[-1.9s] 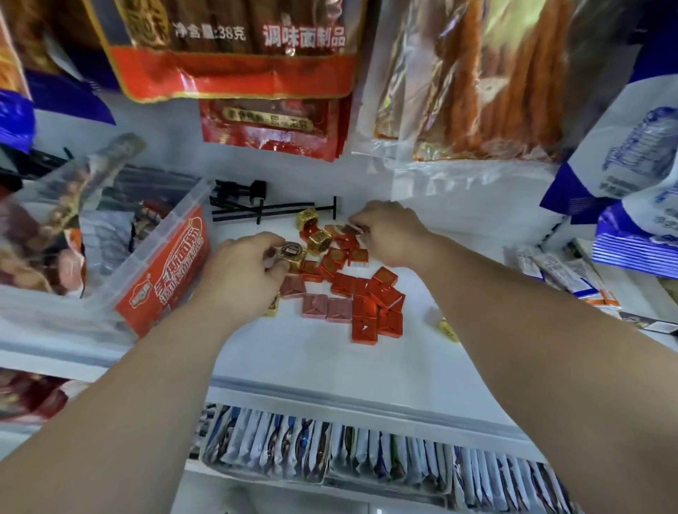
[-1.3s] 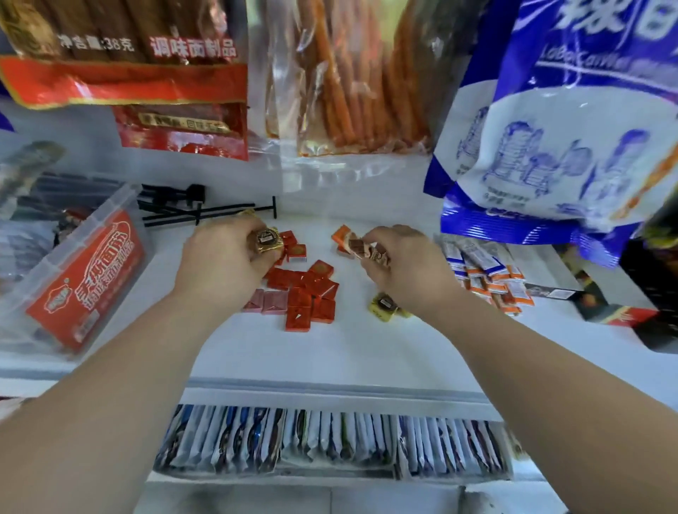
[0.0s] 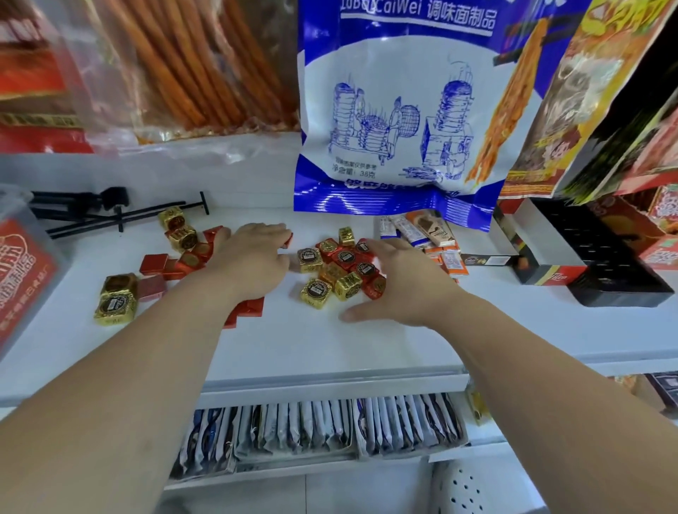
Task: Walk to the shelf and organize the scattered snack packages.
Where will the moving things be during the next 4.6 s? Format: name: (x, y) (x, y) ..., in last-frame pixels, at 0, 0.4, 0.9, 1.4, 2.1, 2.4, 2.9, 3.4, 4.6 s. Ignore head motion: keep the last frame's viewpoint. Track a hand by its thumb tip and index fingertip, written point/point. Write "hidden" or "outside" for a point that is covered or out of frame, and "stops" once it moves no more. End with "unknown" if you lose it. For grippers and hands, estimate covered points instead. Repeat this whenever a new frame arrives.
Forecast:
pair of gold wrapped chocolates: (117, 299) (117, 299) (117, 299) (102, 297) (170, 251) (272, 249) (310, 238) hidden hidden
gold wrapped chocolate: (182, 236) (182, 236) (182, 236) (178, 239) (289, 232) (330, 233) (338, 241) hidden hidden
gold wrapped chocolate: (172, 219) (172, 219) (172, 219) (172, 219) (172, 219) (172, 219) (172, 219) (172, 219) (297, 237)
left hand: (284, 248)/(290, 228) (235, 246)/(250, 235) (100, 283)/(116, 248) (139, 322)/(125, 288) (201, 273)/(186, 239) (296, 272)/(282, 237) (340, 254)/(327, 222) (169, 263)/(167, 249) (238, 280)/(235, 260)
right hand: (343, 319)/(364, 237) (304, 300)/(328, 245) (232, 272)/(247, 222) (178, 250)/(188, 237) (279, 240)/(283, 206) (331, 243)/(339, 235) (348, 250)/(341, 241) (224, 229)/(229, 224) (301, 231)/(312, 233)

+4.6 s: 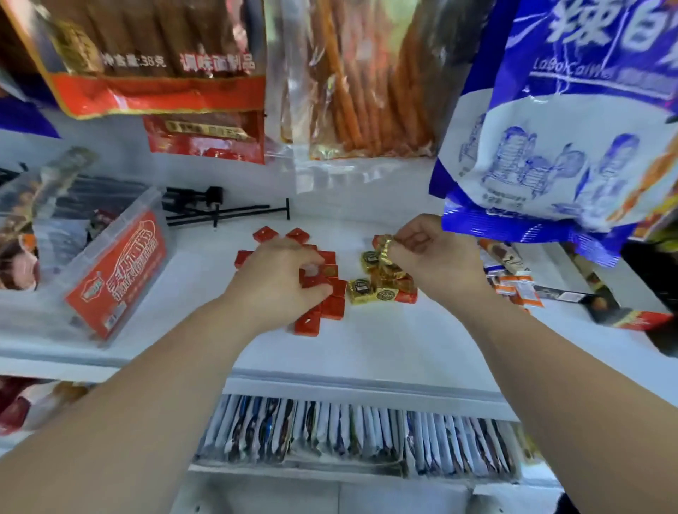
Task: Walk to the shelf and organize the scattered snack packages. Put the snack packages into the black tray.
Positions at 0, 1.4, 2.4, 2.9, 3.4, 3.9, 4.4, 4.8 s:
orange and cream snack bar: (509, 258) (509, 258) (510, 259) (531, 299) (504, 299) (495, 293) (523, 306) (527, 318)
orange and cream snack bar: hidden hidden hidden hidden (532, 270) (522, 261) (588, 304) (546, 321)
left hand: (329, 284)/(324, 265) (403, 322)/(390, 282) (497, 303)/(485, 277) (524, 296)/(525, 310) (502, 289)/(509, 297) (496, 281)/(499, 292) (520, 294)/(525, 310) (531, 304)/(536, 322)
right hand: (391, 246)/(400, 249) (440, 292)/(439, 269) (511, 264)/(515, 260) (551, 324)/(563, 320) (539, 273)/(539, 282) (522, 261)/(537, 262) (597, 313)/(582, 303) (557, 294)/(559, 308)

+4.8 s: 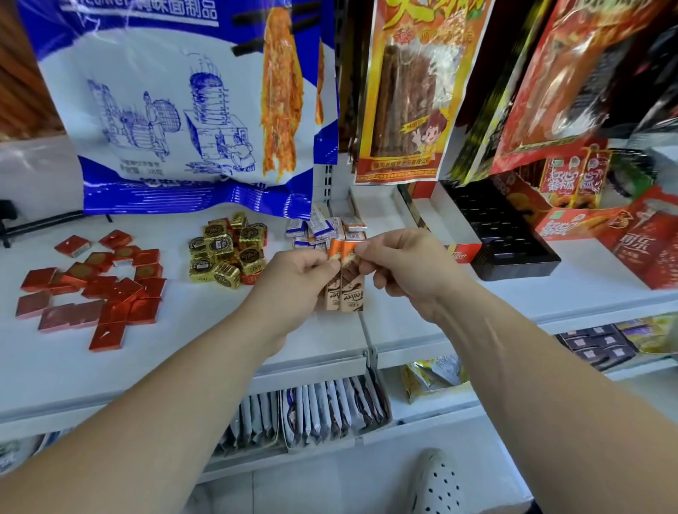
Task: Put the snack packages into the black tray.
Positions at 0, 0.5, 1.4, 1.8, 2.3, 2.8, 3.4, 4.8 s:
orange and cream snack bar: (334, 277) (306, 262) (359, 274) (386, 282) (413, 269) (490, 256) (540, 243) (507, 254)
orange and cream snack bar: (352, 276) (321, 261) (369, 271) (394, 283) (413, 269) (486, 256) (537, 243) (507, 254)
orange and cream snack bar: hidden (355, 239) (394, 277) (408, 285) (416, 267) (486, 254) (537, 241) (506, 254)
left hand: (335, 262)/(343, 278) (324, 250)/(324, 255) (370, 273)/(374, 274) (395, 276)/(392, 261) (444, 296)/(435, 263) (487, 279)/(490, 256) (491, 275)/(488, 255) (485, 277)/(487, 259)
right hand: (358, 247)/(361, 261) (358, 232)/(362, 212) (425, 249)/(414, 250) (421, 261)/(418, 255) (430, 247)/(425, 247) (517, 249)/(514, 250) (570, 228)/(574, 233) (534, 257)/(518, 252)

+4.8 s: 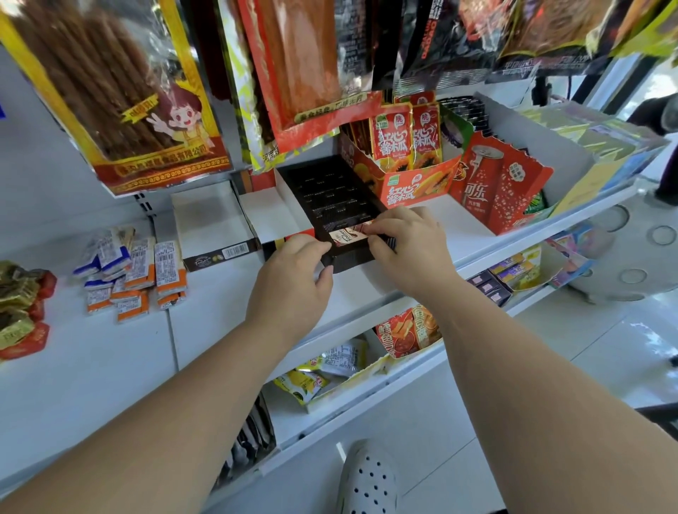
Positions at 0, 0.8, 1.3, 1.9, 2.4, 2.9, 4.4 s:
orange and cream snack bar: (169, 266) (169, 266) (163, 263) (129, 299) (75, 331) (115, 311) (134, 301)
orange and cream snack bar: hidden hidden hidden (128, 269) (153, 266) (139, 326) (132, 300)
left hand: (325, 267)/(326, 245) (120, 347)/(131, 308) (115, 339)/(128, 316) (105, 315)/(113, 320) (67, 319)/(66, 336) (101, 315)/(104, 305) (131, 307)/(124, 282)
right hand: (373, 232)/(362, 229) (163, 297)/(185, 271) (160, 278)/(181, 269) (144, 271)/(167, 288) (156, 282)/(176, 276) (156, 276)/(175, 302) (216, 256)/(206, 257)

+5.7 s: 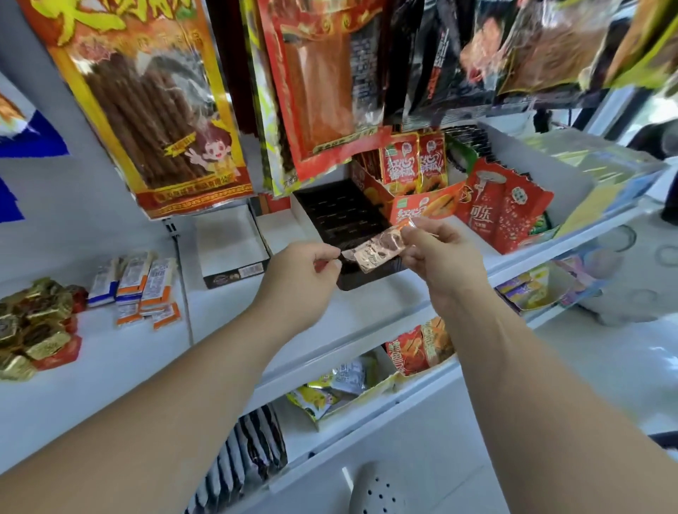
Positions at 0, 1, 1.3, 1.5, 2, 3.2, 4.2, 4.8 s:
orange and cream snack bar: (379, 249) (376, 255) (371, 256) (375, 253) (359, 262) hidden (345, 259) (345, 259)
orange and cream snack bar: (379, 249) (376, 255) (372, 255) (375, 253) (366, 256) hidden hidden hidden
orange and cream snack bar: (381, 247) (376, 254) (371, 255) (375, 252) (368, 253) (350, 256) (345, 259) (345, 259)
orange and cream snack bar: (158, 282) (158, 282) (158, 282) (158, 282) (158, 282) (158, 282) (153, 281) (125, 330)
black plastic tray: (347, 225) (354, 253) (351, 255) (353, 255) (353, 255) (338, 252) stops
left hand: (334, 257)/(338, 248) (338, 310)/(346, 299) (337, 310)/(345, 298) (336, 309)/(345, 298) (337, 309)/(346, 298) (300, 317)/(307, 289) (111, 344)/(132, 335) (126, 337)/(138, 322)
right hand: (403, 231)/(410, 225) (399, 225)/(407, 228) (399, 224)/(403, 234) (403, 225)/(406, 241) (392, 230)/(404, 241) (339, 252)/(344, 241) (139, 305)/(162, 295) (138, 324)/(145, 326)

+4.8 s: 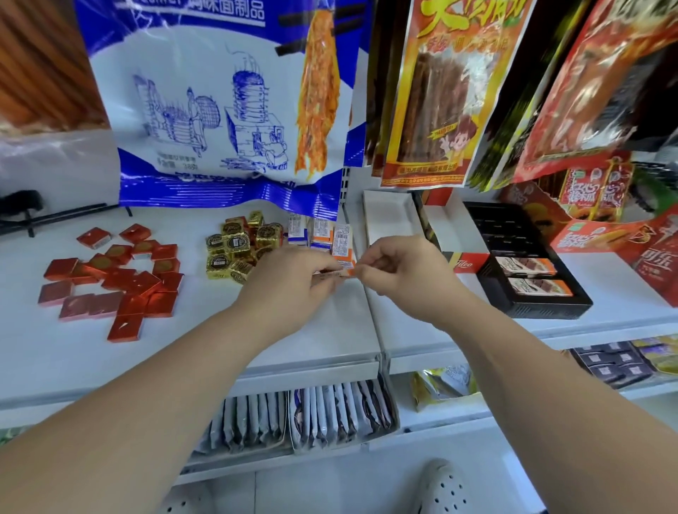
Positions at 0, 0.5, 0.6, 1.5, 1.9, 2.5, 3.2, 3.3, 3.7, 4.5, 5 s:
orange and cream snack bar: (337, 271) (290, 277) (292, 275) (306, 270) (323, 265) (323, 272) (305, 261) (306, 261) (347, 267) (402, 256) (511, 259)
orange and cream snack bar: (342, 242) (340, 240) (341, 241) (349, 249) (354, 277) (330, 271) (310, 259) (311, 258) (353, 264) (415, 260) (520, 259)
orange and cream snack bar: hidden hidden hidden (342, 263) hidden hidden (350, 252) (366, 256) (375, 291) (423, 265) (520, 258)
left hand: (343, 277)/(347, 268) (299, 265)/(294, 277) (301, 264)/(296, 276) (311, 261)/(307, 271) (321, 258)/(322, 266) (334, 268)/(332, 269) (309, 258)/(308, 254) (311, 256)/(309, 250) (353, 268)/(349, 258) (411, 266)/(415, 256) (509, 259)/(509, 248)
right hand: (355, 270)/(360, 274) (329, 257)/(341, 254) (324, 257)/(343, 254) (362, 264)/(369, 262) (383, 259)/(377, 269) (350, 244)/(352, 244) (361, 258)/(371, 264) (375, 254)/(384, 257) (400, 273)/(391, 257) (438, 236)/(430, 223) (533, 243)/(526, 233)

